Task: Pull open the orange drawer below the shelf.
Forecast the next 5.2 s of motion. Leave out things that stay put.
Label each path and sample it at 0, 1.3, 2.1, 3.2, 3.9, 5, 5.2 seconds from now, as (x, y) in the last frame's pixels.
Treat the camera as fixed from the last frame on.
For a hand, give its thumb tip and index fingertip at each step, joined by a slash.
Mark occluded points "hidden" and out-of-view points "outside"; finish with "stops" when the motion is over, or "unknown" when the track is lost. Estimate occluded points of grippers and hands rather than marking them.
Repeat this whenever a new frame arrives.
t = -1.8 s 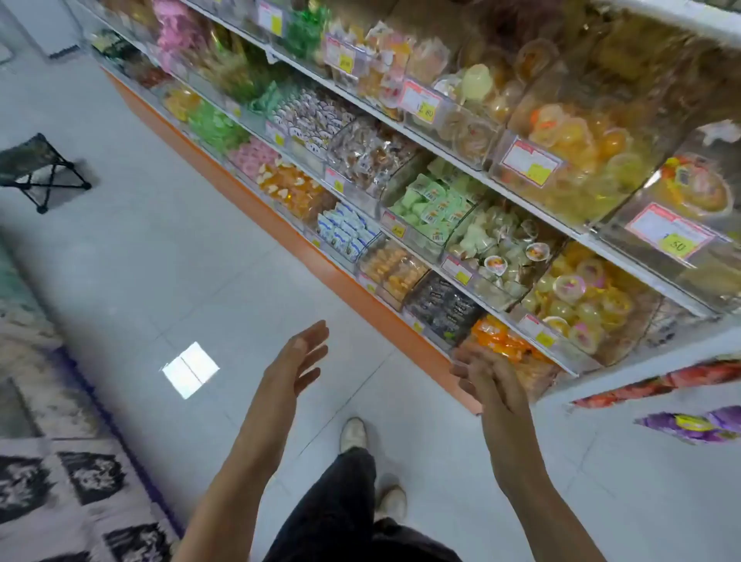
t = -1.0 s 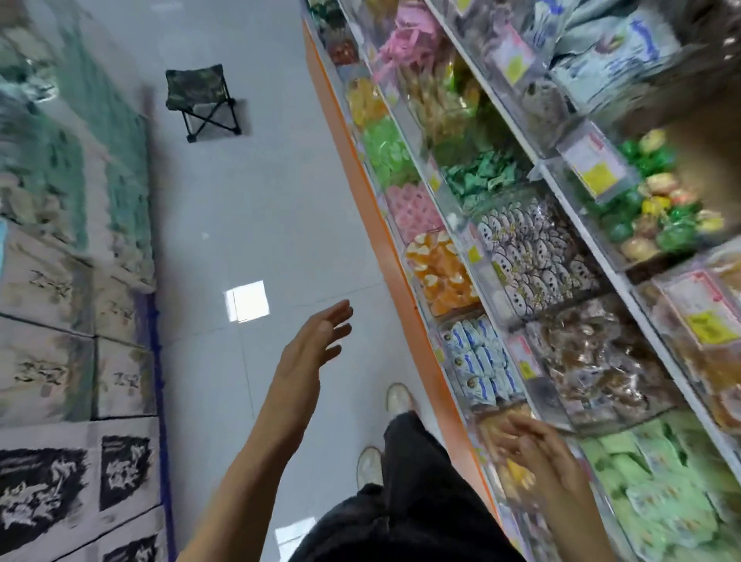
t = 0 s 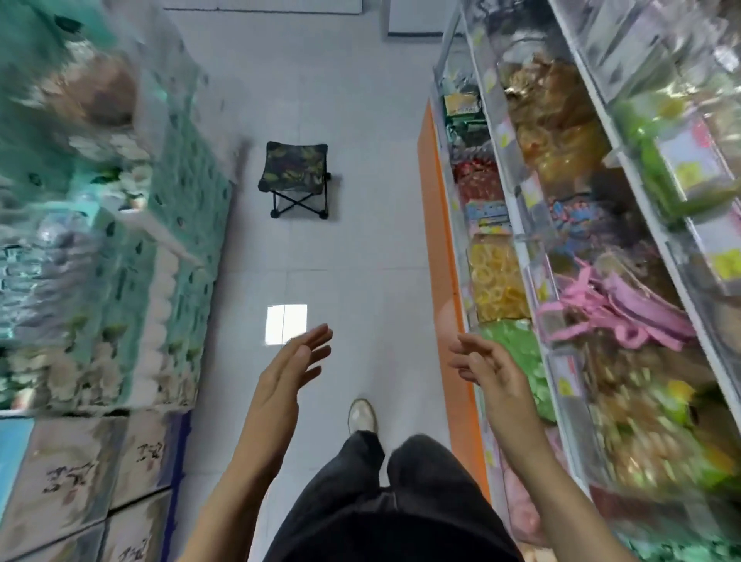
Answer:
orange drawer: (437, 209) (437, 209) (437, 209) (437, 209) (438, 209) (416, 208) (411, 208)
left hand: (308, 345)/(331, 325) outside outside (429, 125)/(431, 128) (434, 132)/(429, 134) (368, 135)/(372, 138) (361, 137)/(365, 138)
right hand: (469, 353)/(456, 338) outside outside (428, 147)/(431, 152) (438, 158)/(433, 165) (368, 151)/(373, 167) (361, 154)/(365, 166)

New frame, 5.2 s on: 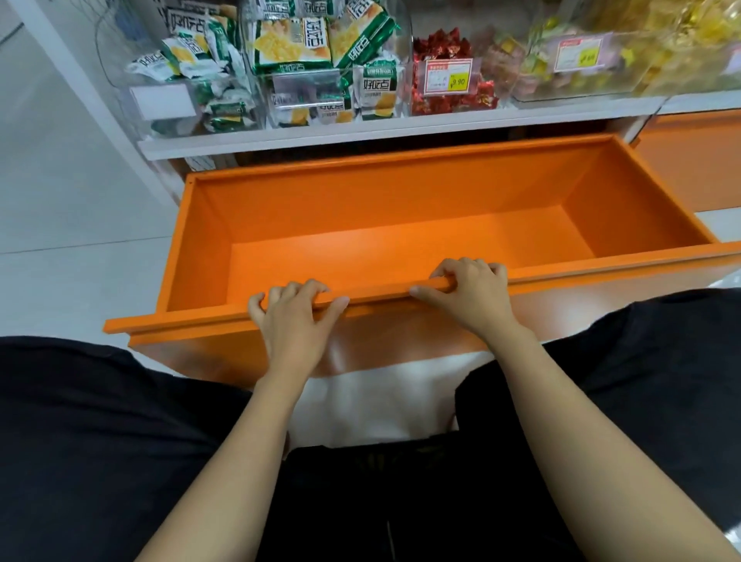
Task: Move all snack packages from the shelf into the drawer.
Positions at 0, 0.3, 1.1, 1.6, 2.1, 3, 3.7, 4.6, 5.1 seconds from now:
orange drawer: (411, 249) (395, 272) stops
large green cracker pack: (359, 28) (359, 28) (359, 28) (344, 18) (305, 4) (322, 110) (256, 263) (244, 259) (244, 259)
large green cracker pack: (292, 44) (292, 44) (292, 44) (295, 43) (298, 58) hidden hidden hidden hidden
handful of small green-white snack packets: (193, 53) (193, 53) (193, 53) (193, 53) (193, 53) (193, 53) (193, 53) (193, 53) (176, 59)
left hand: (343, 294)/(326, 292) (345, 265)/(322, 283) (288, 38)/(276, 32) (287, 47)/(271, 32) (271, 27)/outside (294, 114)/(283, 129) (209, 222)/(184, 193) (147, 58)/(131, 35) (173, 81)/(152, 56)
right hand: (411, 284)/(436, 279) (398, 234)/(417, 235) (325, 3)/outside (330, 20)/outside outside/(336, 5) (335, 97)/(331, 71) (254, 263)/(277, 255) (155, 71)/(176, 20) (180, 85)/(182, 42)

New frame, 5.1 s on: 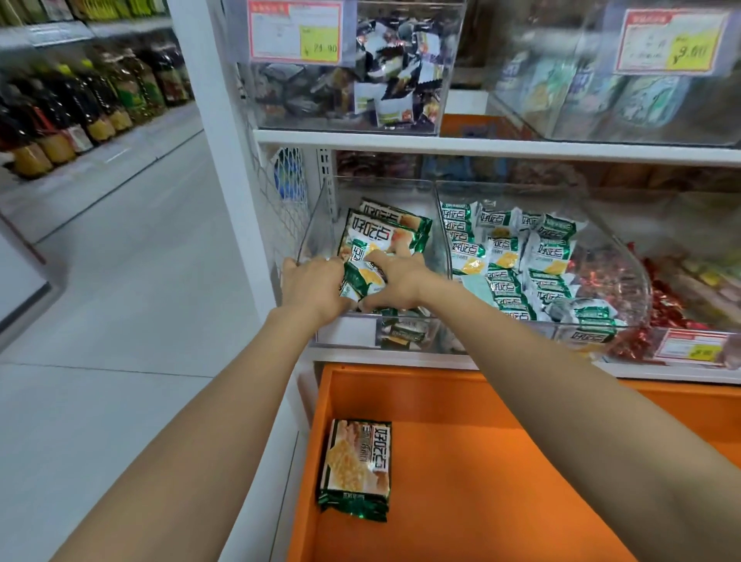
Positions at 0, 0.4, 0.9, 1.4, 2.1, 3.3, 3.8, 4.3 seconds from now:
small green-white snack packet: (341, 276) (341, 275) (336, 240) (528, 434) (559, 478) (562, 488) stops
handful of small green-white snack packets: (362, 273) (370, 267) (401, 212) (584, 442) (597, 474) (607, 511) stops
small green-white snack packet: hidden hidden hidden hidden hidden (351, 282) (315, 264) (312, 268)
handful of small green-white snack packets: hidden hidden hidden hidden hidden (377, 283) (364, 292) (361, 298)
left hand: (355, 295)/(338, 266) (351, 285)/(342, 246) (358, 257)/(332, 206) (539, 456)/(520, 403) (564, 487)/(541, 452) (376, 300)/(365, 288) (319, 260)/(310, 259) (315, 261)/(308, 255)
right hand: (361, 301)/(367, 252) (372, 302)/(370, 250) (398, 243)/(392, 202) (586, 474)/(566, 428) (581, 500)/(601, 450) (382, 315)/(370, 251) (372, 311)/(367, 272) (381, 323)/(365, 273)

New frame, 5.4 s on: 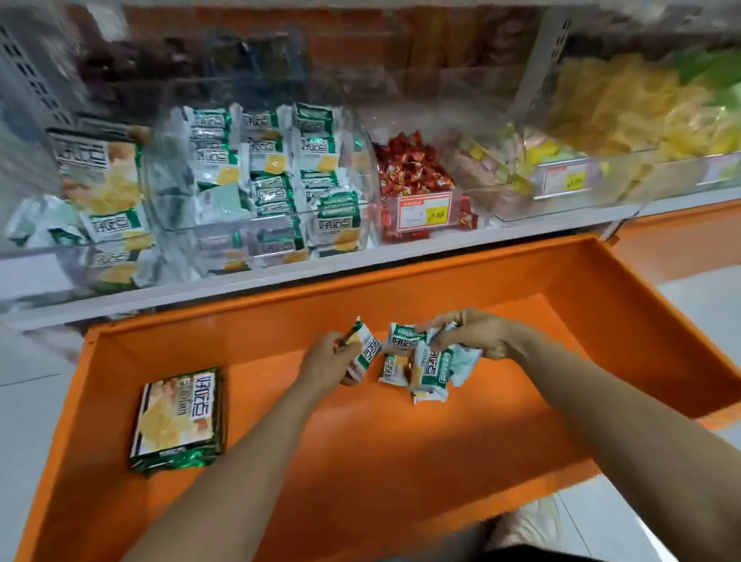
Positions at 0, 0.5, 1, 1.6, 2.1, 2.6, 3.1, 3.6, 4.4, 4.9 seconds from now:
small green-white snack packet: (360, 349) (404, 363) (394, 370) (394, 370) (394, 370) (394, 370) (394, 370) hidden hidden hidden
handful of small green-white snack packets: (445, 360) (461, 360) (462, 366) stops
handful of small green-white snack packets: hidden hidden (285, 206) (285, 206) (285, 203) (285, 197) (386, 220) (431, 363) (419, 379) (419, 379)
left hand: (359, 346)/(353, 347) (401, 373)/(392, 356) (306, 243)/(307, 258) (273, 214)/(242, 205) (278, 216)/(257, 185) (260, 208)/(239, 172) (366, 217)/(331, 162) (421, 379)/(415, 360) (206, 173)/(202, 152) (201, 170)/(192, 143)
right hand: (432, 355)/(417, 338) (449, 357)/(454, 340) (356, 256)/(358, 272) (295, 220)/(321, 203) (291, 213)/(303, 186) (296, 208)/(306, 162) (396, 246)/(380, 242) (449, 373)/(459, 361) (252, 155)/(254, 153) (278, 180)/(300, 139)

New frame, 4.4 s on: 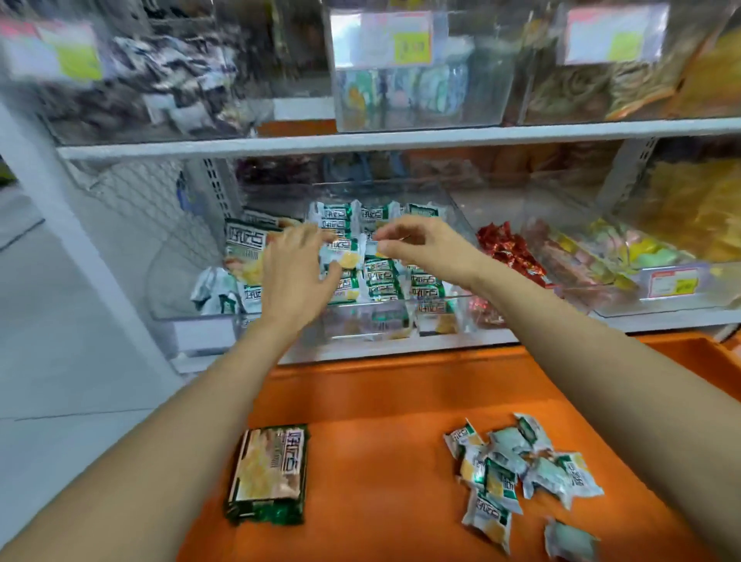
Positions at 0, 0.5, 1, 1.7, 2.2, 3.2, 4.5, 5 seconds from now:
handful of small green-white snack packets: (370, 250) (370, 250) (377, 236) (379, 227) (408, 221) (512, 452) (520, 447) (520, 447)
handful of small green-white snack packets: hidden hidden hidden hidden hidden (372, 275) (377, 277) (430, 293)
left hand: (336, 258)/(331, 240) (324, 252)/(319, 230) (351, 259)/(345, 214) (370, 234)/(353, 219) (393, 220)/(372, 199) (492, 446)/(481, 433) (321, 285)/(316, 255) (349, 268)/(341, 251)
right hand: (378, 249)/(376, 245) (377, 257)/(397, 222) (384, 256)/(378, 216) (386, 246)/(390, 207) (420, 244)/(412, 196) (529, 474)/(520, 439) (364, 289)/(366, 268) (410, 266)/(402, 266)

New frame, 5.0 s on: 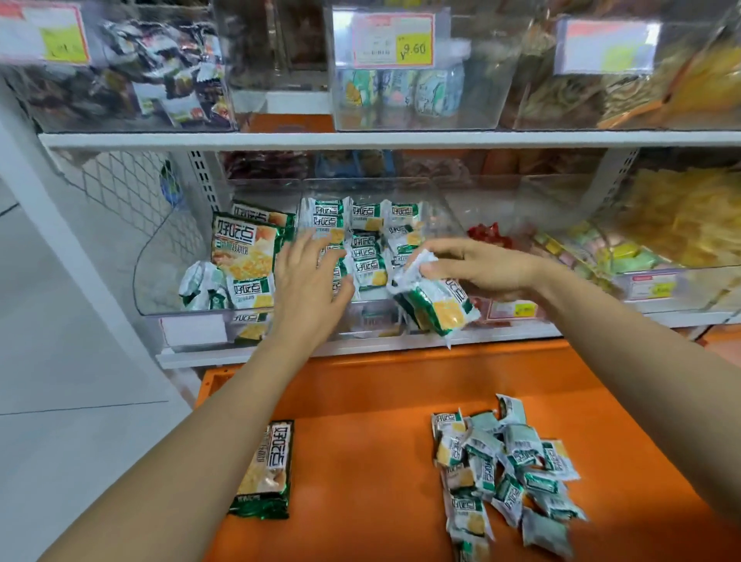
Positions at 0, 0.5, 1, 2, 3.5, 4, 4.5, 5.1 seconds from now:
handful of small green-white snack packets: (432, 299) (472, 475) (457, 479) stops
handful of small green-white snack packets: hidden (352, 282) (352, 282) (348, 279) (503, 475) stops
small green-white snack packet: hidden hidden hidden hidden (412, 284) (412, 284) (410, 276) (396, 277)
left hand: (350, 272)/(341, 253) (374, 319)/(370, 282) (347, 297)/(333, 261) (329, 286)/(313, 251) (456, 419)/(462, 405) (419, 285)/(407, 262) (420, 293)/(408, 269) (404, 287)/(383, 260)
right hand: (413, 272)/(403, 271) (454, 461)/(458, 453) (388, 326)/(383, 340) (343, 275)/(343, 247) (487, 430)/(475, 404) (434, 256)/(445, 223) (436, 256)/(441, 226) (433, 240)/(440, 206)

